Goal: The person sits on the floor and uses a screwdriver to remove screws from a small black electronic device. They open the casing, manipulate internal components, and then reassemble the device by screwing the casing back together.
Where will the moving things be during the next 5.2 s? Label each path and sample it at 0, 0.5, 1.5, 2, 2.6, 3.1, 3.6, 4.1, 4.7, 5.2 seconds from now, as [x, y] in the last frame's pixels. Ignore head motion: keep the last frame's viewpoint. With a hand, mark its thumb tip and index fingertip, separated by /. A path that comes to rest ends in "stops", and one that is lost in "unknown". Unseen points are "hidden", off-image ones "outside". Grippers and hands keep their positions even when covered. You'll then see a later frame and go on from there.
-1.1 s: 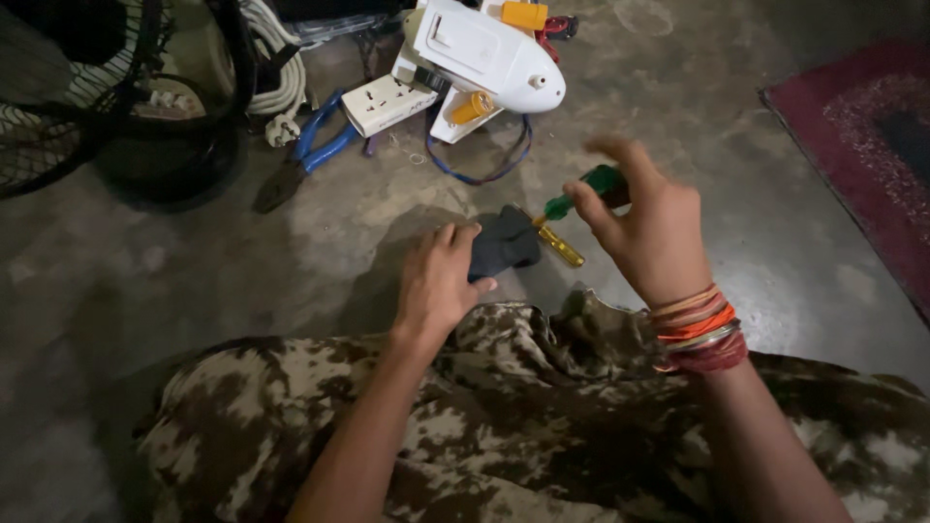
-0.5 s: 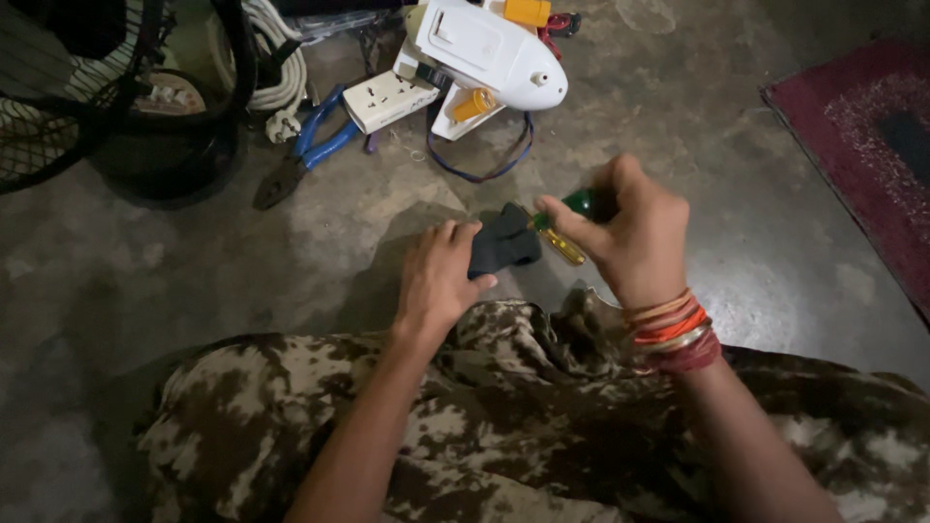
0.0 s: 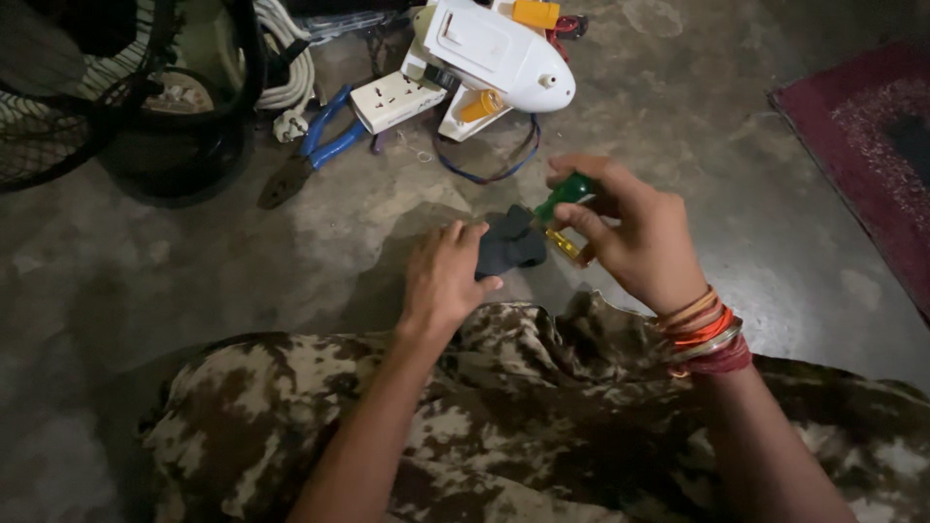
green-handled screwdriver: [559, 202] [567, 200] [553, 205] [553, 201] [549, 207] [550, 193] [550, 187] [545, 190] [547, 194] [554, 194]
right hand: [556, 211]/[561, 164] [547, 193]/[596, 187] [556, 210]/[569, 179] [528, 206]/[562, 182] [543, 219]/[543, 158] [549, 198]/[549, 136] [543, 184]/[557, 147] [527, 190]/[560, 151] [548, 204]/[545, 145] [560, 204]/[562, 162]

